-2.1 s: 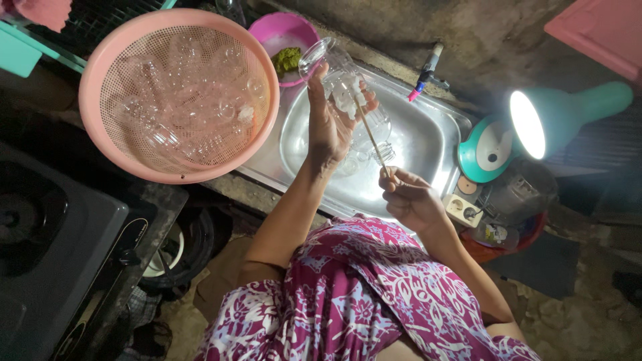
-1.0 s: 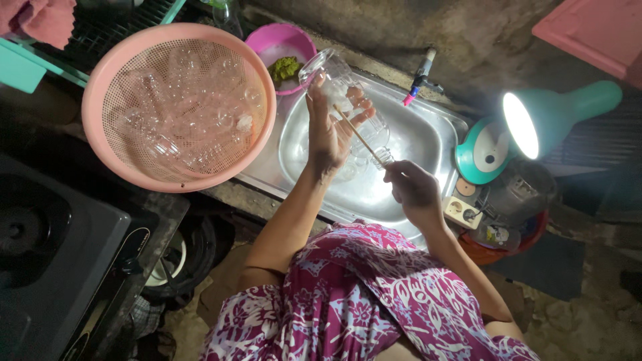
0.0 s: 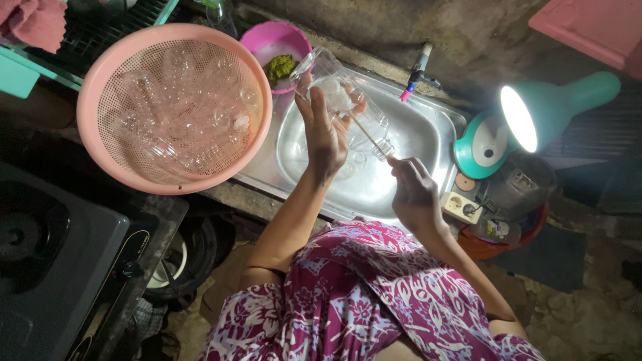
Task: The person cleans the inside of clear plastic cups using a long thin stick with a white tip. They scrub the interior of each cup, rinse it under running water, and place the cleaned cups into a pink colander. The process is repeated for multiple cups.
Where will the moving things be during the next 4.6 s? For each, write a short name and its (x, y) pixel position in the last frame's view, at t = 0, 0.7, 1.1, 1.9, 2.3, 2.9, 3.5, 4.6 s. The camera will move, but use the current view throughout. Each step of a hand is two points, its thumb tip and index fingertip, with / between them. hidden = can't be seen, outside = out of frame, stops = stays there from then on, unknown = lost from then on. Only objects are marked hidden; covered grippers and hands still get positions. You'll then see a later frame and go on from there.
clear plastic bottle: (339, 100) (267, 82) (253, 108) (275, 123) (275, 131) (280, 129) (284, 127) (275, 118)
thin wooden stick: (367, 134) (310, 110) (299, 117) (309, 137) (309, 152) (310, 156) (303, 149) (312, 146)
white tissue wad: (333, 95) (239, 76) (220, 94) (256, 114) (254, 136) (258, 131) (254, 128) (250, 113)
left hand: (314, 91)/(309, 71) (221, 92)/(240, 66) (200, 141)/(210, 79) (228, 119)/(251, 95) (228, 128)/(245, 107) (237, 127)/(256, 107) (241, 126)/(260, 105) (234, 128)/(254, 95)
right hand: (398, 173)/(391, 160) (361, 140)/(359, 125) (352, 144)/(351, 135) (343, 160)/(339, 154) (349, 161)/(343, 157) (345, 167)/(342, 169) (344, 167)/(341, 164) (356, 163)/(358, 161)

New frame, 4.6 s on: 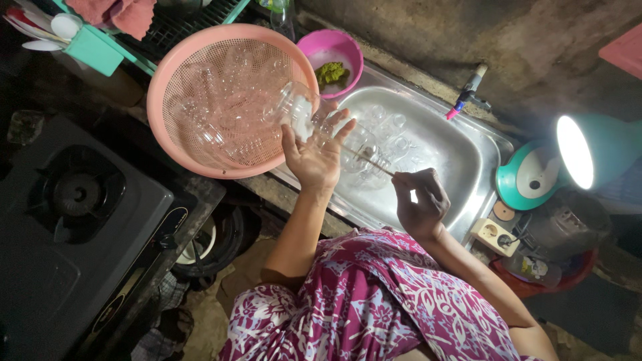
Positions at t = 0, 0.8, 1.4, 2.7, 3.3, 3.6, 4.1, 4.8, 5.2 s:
clear plastic bottle: (323, 122) (331, 133) (330, 132) (333, 128) (334, 129) (333, 127) (339, 120) (337, 123) (333, 113)
thin wooden stick: (356, 153) (349, 154) (348, 150) (354, 146) (355, 151) (355, 146) (351, 148) (362, 141) (357, 135)
white tissue wad: (301, 115) (311, 121) (313, 117) (318, 109) (315, 110) (322, 105) (317, 109) (327, 100) (323, 98)
left hand: (285, 127)/(307, 98) (297, 128)/(319, 100) (290, 127)/(312, 96) (309, 126)/(320, 91) (294, 126)/(316, 87) (294, 123)/(314, 87) (315, 125)/(323, 83) (309, 117)/(318, 80) (310, 109)/(313, 76)
right hand: (397, 176)/(400, 174) (387, 190)/(385, 179) (384, 182)/(382, 191) (391, 187)/(391, 187) (382, 192)/(385, 193) (383, 191)/(384, 192) (389, 179)/(381, 183) (387, 188)/(387, 187) (391, 176)/(388, 167)

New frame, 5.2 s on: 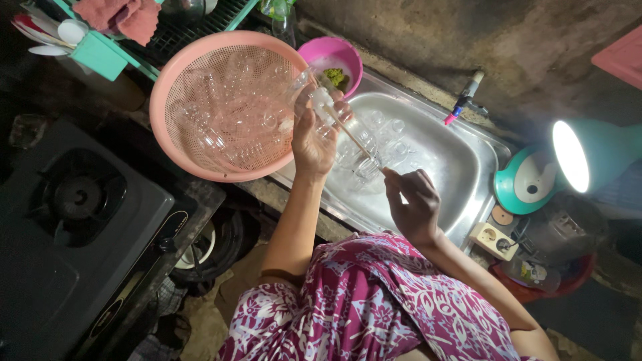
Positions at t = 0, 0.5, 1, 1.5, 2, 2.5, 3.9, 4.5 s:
clear plastic bottle: (332, 118) (318, 112) (314, 115) (317, 111) (310, 109) (308, 105) (303, 101) (308, 97)
thin wooden stick: (355, 139) (352, 151) (344, 161) (360, 141) (352, 168) (357, 161) (357, 152) (370, 158)
white tissue wad: (322, 103) (319, 114) (307, 126) (327, 110) (317, 137) (324, 135) (327, 118) (329, 117)
left hand: (310, 113)/(313, 82) (298, 106)/(300, 79) (284, 108)/(291, 73) (303, 103)/(293, 74) (297, 102)/(286, 66) (297, 102)/(292, 63) (278, 103)/(288, 55) (292, 92)/(282, 54)
right hand: (388, 180)/(386, 172) (385, 191)/(380, 183) (381, 198)/(375, 192) (387, 183)/(387, 173) (392, 188)/(381, 186) (383, 190)/(377, 189) (392, 194)/(385, 198) (405, 187)/(400, 185)

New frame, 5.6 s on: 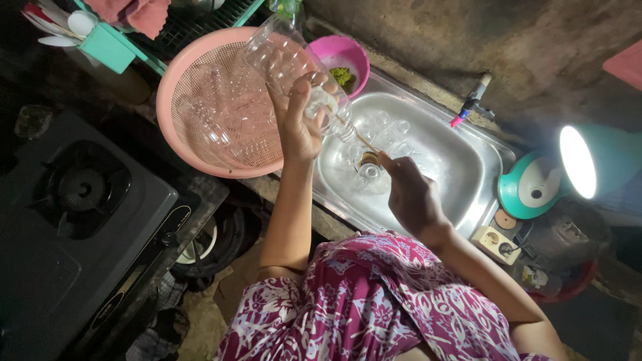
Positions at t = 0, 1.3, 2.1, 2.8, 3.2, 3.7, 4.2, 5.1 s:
clear plastic bottle: (299, 76) (308, 82) (312, 96) (374, 132) (378, 134) (411, 153) (486, 179) (516, 178)
thin wooden stick: (358, 135) (358, 154) (357, 159) (392, 151) (393, 157) (417, 182) (495, 214) (524, 205)
white tissue wad: (320, 105) (322, 125) (321, 129) (375, 120) (375, 121) (407, 140) (484, 166) hidden
teal desk lamp: (603, 157) (603, 157) (603, 157) (603, 157) (603, 157) (603, 157) (633, 152) (629, 137)
left hand: (306, 87)/(279, 54) (304, 91)/(297, 59) (305, 98)/(308, 73) (365, 127)/(380, 135) (365, 129)/(378, 137) (396, 141)/(417, 151) (473, 172)/(494, 182) (507, 163)/(522, 173)
right hand: (394, 175)/(379, 156) (409, 176)/(392, 164) (393, 179)/(382, 172) (406, 184)/(406, 178) (404, 192)/(406, 179) (452, 192)/(461, 181) (572, 175)/(604, 161) (608, 161)/(620, 146)

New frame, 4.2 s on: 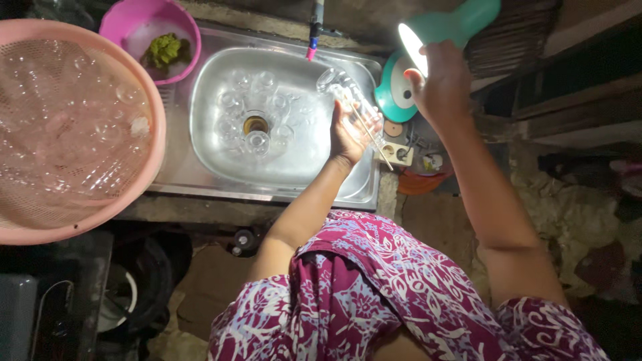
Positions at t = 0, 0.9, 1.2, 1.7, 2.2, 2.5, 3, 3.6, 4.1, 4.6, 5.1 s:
clear plastic bottle: (349, 104) (377, 87) (373, 76) (364, 75) (365, 82) (356, 79) (301, 72) (276, 100) (229, 97) (200, 116) (190, 114)
thin wooden stick: (370, 133) (392, 109) (393, 101) (387, 96) (381, 106) (370, 114) (326, 95) (296, 119) (259, 106) (237, 136) (224, 133)
white tissue wad: (342, 92) hidden hidden hidden hidden (350, 70) (291, 61) (261, 92) (210, 79) (183, 104) (155, 96)
teal desk lamp: (438, 36) (434, 28) (431, 23) (437, 30) (426, 34) (426, 38) (430, 34) stops
left hand: (334, 104)/(358, 103) (363, 76)/(380, 79) (361, 73)/(375, 76) (354, 68)/(370, 73) (353, 73)/(371, 79) (346, 77)/(364, 76) (288, 71)/(308, 70) (265, 94)/(266, 85) (212, 107)/(219, 87) (159, 121)/(187, 88) (150, 124)/(165, 94)
right hand: (407, 75)/(423, 53) (426, 51)/(429, 33) (425, 48)/(428, 25) (445, 46)/(443, 27) (429, 48)/(432, 29) (423, 52)/(426, 33) (348, 134)/(358, 119) (320, 136)/(317, 135) (300, 137)/(297, 135) (277, 157)/(272, 159) (264, 155)/(262, 153)

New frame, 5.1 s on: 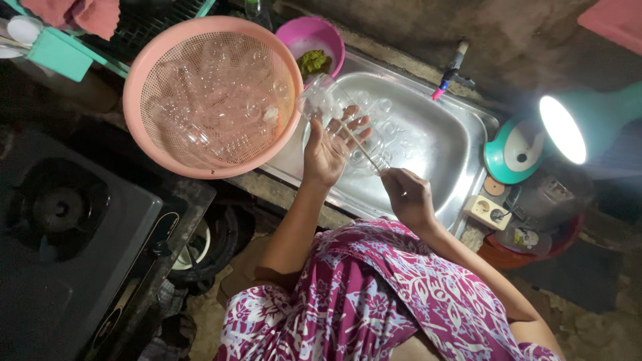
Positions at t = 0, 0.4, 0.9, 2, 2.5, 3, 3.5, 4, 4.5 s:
clear plastic bottle: (341, 122) (339, 120) (311, 107) (285, 55) (293, 54) (279, 73) (290, 113) (310, 135) (356, 182)
thin wooden stick: (360, 146) (366, 139) (367, 151) (371, 154) (416, 136) (384, 85) (379, 121) (418, 133) hidden
white tissue wad: (323, 100) (333, 96) (332, 122) (343, 115) (344, 120) (332, 130) (340, 162) (385, 178) hidden
left hand: (312, 120)/(328, 101) (311, 123)/(325, 98) (288, 104)/(304, 72) (258, 59)/(263, 18) (268, 60)/(272, 24) (265, 92)/(252, 55) (307, 132)/(286, 100) (304, 135)/(303, 124) (333, 164)/(356, 170)
right hand: (386, 177)/(385, 174) (392, 177)/(385, 172) (394, 174)/(389, 170) (386, 183)/(384, 179) (386, 167)/(386, 163) (346, 138)/(337, 123) (353, 172)/(348, 160) (392, 169)/(386, 170) (364, 208)/(362, 171)

